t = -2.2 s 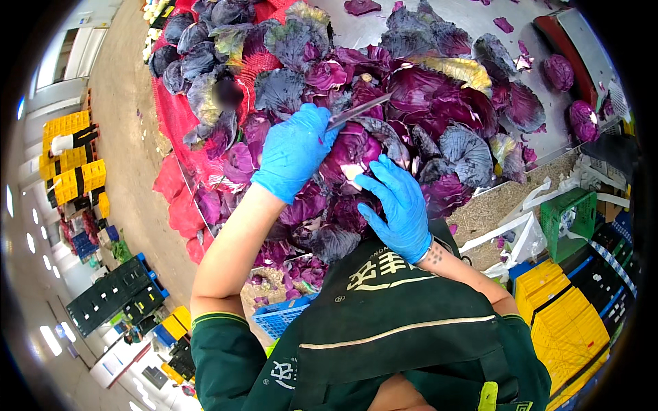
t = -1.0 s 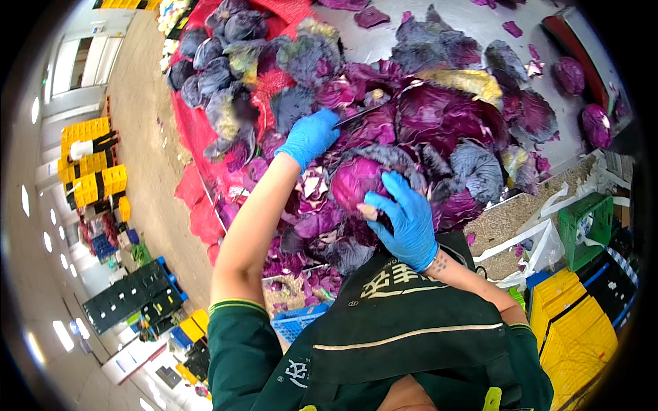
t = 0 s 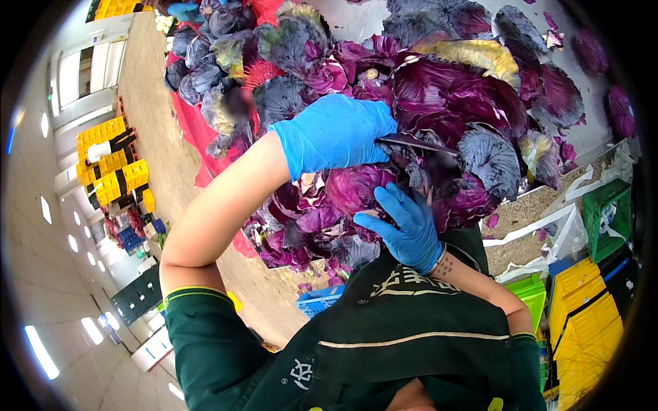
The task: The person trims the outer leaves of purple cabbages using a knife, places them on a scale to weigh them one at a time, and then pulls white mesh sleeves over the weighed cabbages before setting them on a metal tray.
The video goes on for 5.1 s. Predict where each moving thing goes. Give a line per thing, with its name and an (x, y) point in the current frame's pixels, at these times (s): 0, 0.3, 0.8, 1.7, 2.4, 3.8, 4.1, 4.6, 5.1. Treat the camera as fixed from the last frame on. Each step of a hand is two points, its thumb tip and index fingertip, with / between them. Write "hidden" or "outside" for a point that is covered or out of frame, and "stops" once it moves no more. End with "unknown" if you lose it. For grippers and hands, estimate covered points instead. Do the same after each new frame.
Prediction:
knife: (411, 143) hidden hidden hidden (349, 125) (389, 178) (356, 125) (338, 89) (377, 190)
purple cabbage: (360, 188) (358, 185) (369, 179) (404, 194) (409, 178) (372, 171) (375, 188) stops
left hand: (381, 160)/(388, 132) (375, 163)/(370, 144) (393, 112)/(403, 101) (387, 202)/(368, 167) (354, 140)/(346, 136) (391, 194)/(344, 144) (354, 152)/(336, 147) (343, 102)/(311, 93) (379, 203)/(340, 182)
right hand: (379, 226)/(357, 217) (384, 218)/(357, 211) (384, 223)/(367, 211) (418, 233)/(405, 165) (424, 195)/(403, 129) (385, 217)/(370, 113) (380, 222)/(367, 142) (401, 224)/(358, 151) (398, 214)/(352, 160)

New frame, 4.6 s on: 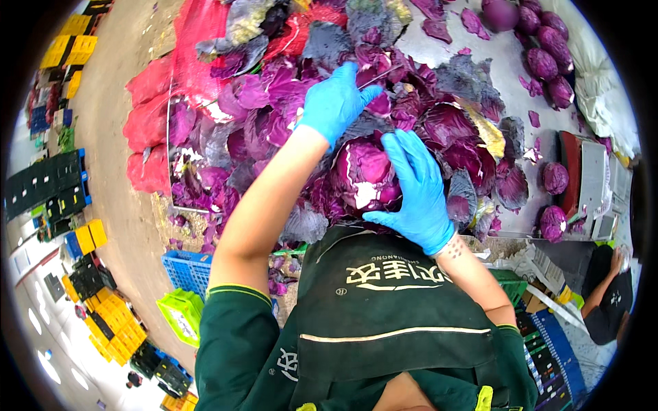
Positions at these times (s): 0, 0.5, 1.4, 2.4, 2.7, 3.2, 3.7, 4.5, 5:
knife: (376, 79) (367, 174) (345, 118) (385, 144) (378, 155) (367, 174) (377, 127) (370, 180) (313, 117)
purple cabbage: (369, 173) (366, 169) (375, 187) (422, 163) (367, 164) (363, 155) (365, 173) (358, 160) (380, 175)
left hand: (374, 91)/(349, 64) (363, 186)/(334, 150) (353, 138)/(320, 127) (406, 171)/(396, 146) (346, 141)/(344, 131) (369, 192)/(344, 123) (360, 137)/(352, 114) (369, 191)/(333, 148) (326, 134)/(309, 126)
right hand: (372, 213)/(390, 136) (370, 204)/(373, 138) (375, 219)/(387, 158) (447, 139)/(437, 119) (374, 187)/(398, 135) (360, 191)/(379, 138) (359, 209)/(385, 158) (368, 202)/(364, 138) (381, 207)/(401, 142)

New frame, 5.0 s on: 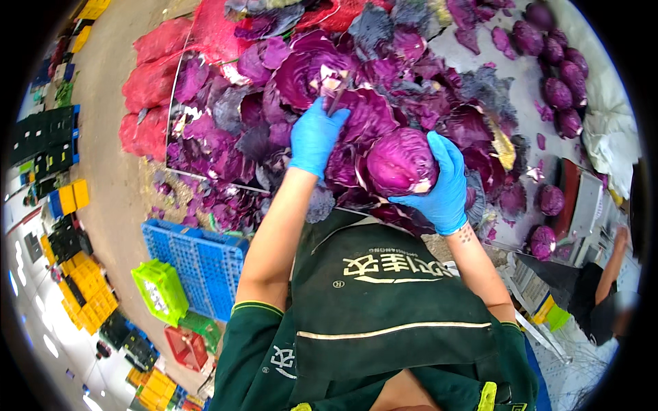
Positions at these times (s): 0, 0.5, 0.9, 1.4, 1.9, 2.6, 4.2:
knife: (337, 95) (364, 149) (365, 159) (479, 173) (486, 208) (530, 229) (311, 12)
purple cabbage: (401, 162) (413, 140) (474, 135) (460, 165) (470, 151) (494, 168) (540, 203)
left hand: (348, 114)/(330, 103) (375, 162)/(365, 131) (388, 169)/(383, 128) (471, 165)/(497, 152) (456, 209)/(484, 146) (499, 217)/(559, 195) (332, 34)/(342, 36)
right hand: (395, 195)/(430, 134) (411, 169)/(421, 107) (536, 165)/(498, 124) (521, 191)/(476, 151) (513, 176)/(483, 138) (525, 195)/(507, 157) (448, 40)/(432, 24)

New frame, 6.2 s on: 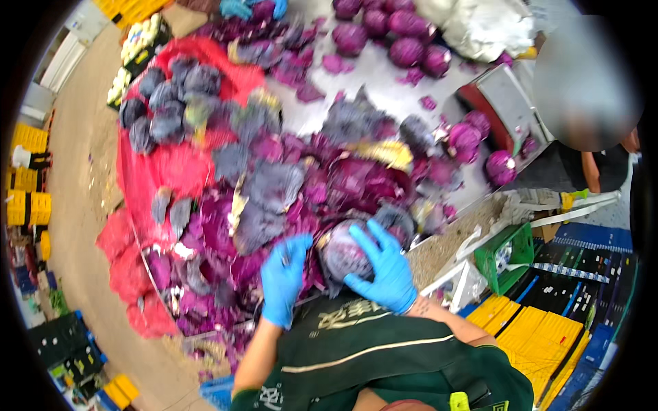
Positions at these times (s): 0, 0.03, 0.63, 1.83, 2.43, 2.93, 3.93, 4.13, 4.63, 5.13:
knife: (287, 252) (295, 241) (253, 214) (452, 133) stops
purple cabbage: (500, 167) (500, 167) (500, 167) (504, 160) (520, 79) stops
untrimmed grey-purple cabbage: (347, 253) (351, 245) (313, 209) (454, 161) stops
white mesh sleeve: hidden hidden hidden hidden hidden hidden (551, 122) (548, 141) (540, 134) (524, 97)
left hand: (302, 243)/(303, 233) (307, 246)/(306, 233) (277, 229)/(272, 215) (477, 158)/(470, 165) (512, 90)/(515, 65) (518, 72)/(520, 62) (533, 121)/(528, 117) (529, 143)/(525, 130) (503, 123)/(500, 120) (511, 104)/(503, 105)
right hand: (349, 278)/(362, 224) (346, 275)/(361, 219) (307, 237)/(322, 174) (507, 172)/(513, 157) (521, 97)/(523, 68) (506, 33)/(505, 21) (545, 126)/(528, 108) (536, 140)/(527, 134) (541, 127)/(534, 117) (522, 81)/(511, 82)

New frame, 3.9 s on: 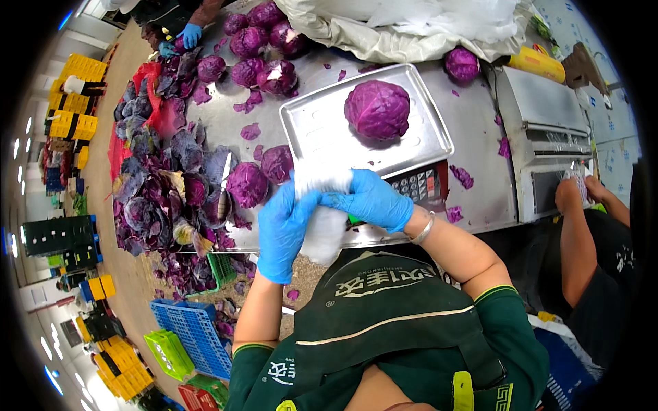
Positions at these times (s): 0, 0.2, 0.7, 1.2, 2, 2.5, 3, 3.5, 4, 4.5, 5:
purple cabbage: (247, 184) (247, 184) (247, 184) (247, 184) (248, 185) (329, 136) (357, 133) (361, 128) stops
purple cabbage: (376, 110) (376, 110) (376, 110) (376, 110) (495, 188) (499, 146) stops
white mesh sleeve: (323, 206) (309, 237) (310, 218) (379, 141) (492, 187) (501, 145) stops
white mesh sleeve: hidden hidden hidden hidden hidden hidden hidden (370, 115) (288, 240) (267, 269) (338, 231)
left hand: (295, 192)/(294, 183) (272, 225)/(269, 204) (290, 183)/(305, 177) (335, 153)/(336, 153) (246, 175)/(230, 170) (284, 136)/(305, 124) (341, 134)/(329, 112) (329, 179)/(327, 169) (280, 231)/(281, 224) (274, 224)/(277, 209) (341, 238)/(349, 225)
right hand: (322, 209)/(309, 168) (334, 224)/(321, 210) (344, 207)/(335, 184) (421, 111)/(411, 113) (513, 188)/(504, 178) (324, 182)/(343, 113) (486, 35)/(519, 35) (361, 177)/(356, 121) (307, 230)/(303, 197) (289, 261)/(284, 240) (385, 184)/(357, 180)

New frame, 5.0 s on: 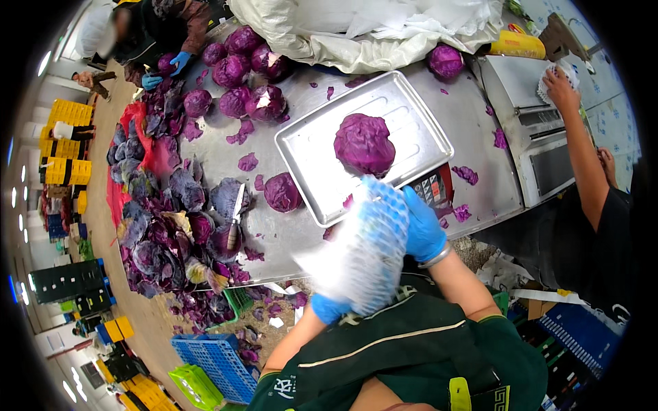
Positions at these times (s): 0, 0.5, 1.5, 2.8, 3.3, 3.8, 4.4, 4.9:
purple cabbage: (364, 145) (373, 149) (487, 141) stops
purple cabbage: (266, 103) (266, 103) (246, 114) (363, 139) stops
white mesh sleeve: (360, 252) (380, 161) (493, 139) stops
white mesh sleeve: hidden hidden hidden hidden (269, 218) (198, 250) (310, 280) (353, 252)
white mesh sleeve: hidden hidden hidden hidden (263, 179) (260, 193) (253, 197) (253, 197)
left hand: (358, 255)/(364, 241) (341, 168)/(344, 174) (228, 118)/(239, 108) (322, 183)/(300, 152) (254, 196)/(246, 180) (182, 238)/(177, 232) (304, 252)/(315, 230) (351, 259)/(347, 238)
right hand: (398, 198)/(370, 197) (409, 138)/(400, 130) (478, 161)/(484, 140) (442, 27)/(446, 19) (289, 228)/(285, 145) (253, 216)/(266, 179) (317, 270)/(311, 254) (372, 221)/(355, 197)

